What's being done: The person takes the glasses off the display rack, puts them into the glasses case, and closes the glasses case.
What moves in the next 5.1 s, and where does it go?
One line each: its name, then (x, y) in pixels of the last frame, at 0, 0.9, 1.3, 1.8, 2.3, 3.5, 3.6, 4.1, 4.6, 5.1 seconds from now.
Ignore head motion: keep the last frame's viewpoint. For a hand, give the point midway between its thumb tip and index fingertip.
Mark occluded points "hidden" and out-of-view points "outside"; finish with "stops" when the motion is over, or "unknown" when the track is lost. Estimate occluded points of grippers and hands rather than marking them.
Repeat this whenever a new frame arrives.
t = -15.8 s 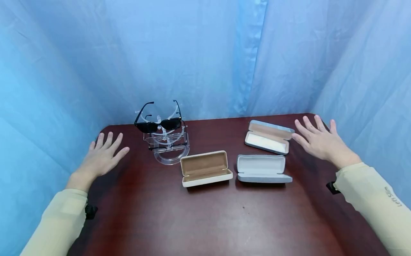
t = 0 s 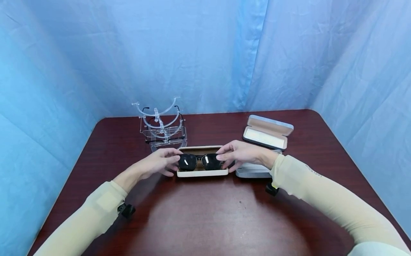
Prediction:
black sunglasses: (200, 161) (200, 167) (200, 172) (201, 173) (201, 172) (202, 173) (202, 173) (203, 173) (200, 170) (200, 170)
left hand: (185, 156) (185, 162) (185, 169) (185, 173) (186, 172) (185, 171) (184, 171) (183, 170) (181, 157) (185, 160)
right hand: (219, 157) (220, 163) (220, 169) (221, 168) (222, 167) (229, 167) (229, 167) (231, 166) (232, 160) (229, 159)

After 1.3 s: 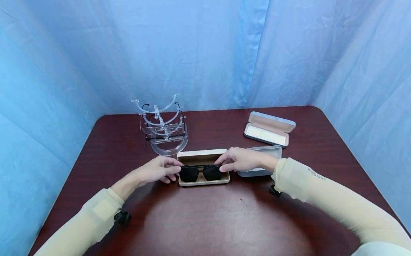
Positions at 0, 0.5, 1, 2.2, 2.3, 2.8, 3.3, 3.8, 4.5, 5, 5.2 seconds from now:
left hand: (185, 167) (186, 171) (187, 170) (185, 169) (185, 168) (184, 168) (181, 155) (185, 157) (184, 157) (180, 153) (177, 151)
right hand: (221, 167) (222, 166) (223, 165) (230, 165) (230, 165) (232, 164) (233, 157) (230, 156) (228, 157) (222, 153) (220, 151)

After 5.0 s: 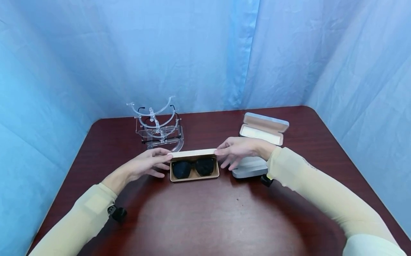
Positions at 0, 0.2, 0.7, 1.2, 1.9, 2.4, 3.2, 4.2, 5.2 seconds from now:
left hand: (176, 154) (173, 152) (173, 153) (174, 155) (174, 157) (173, 158) (174, 160) (174, 161) (159, 146)
right hand: (217, 153) (215, 152) (211, 149) (212, 154) (213, 156) (213, 158) (213, 163) (212, 162) (207, 147)

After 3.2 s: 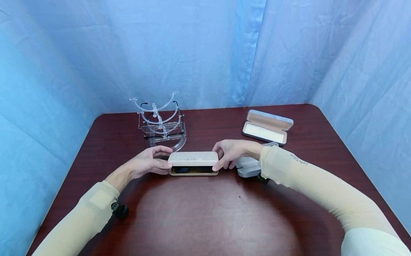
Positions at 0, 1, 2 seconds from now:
left hand: (176, 157) (176, 158) (161, 143)
right hand: (216, 161) (215, 160) (210, 144)

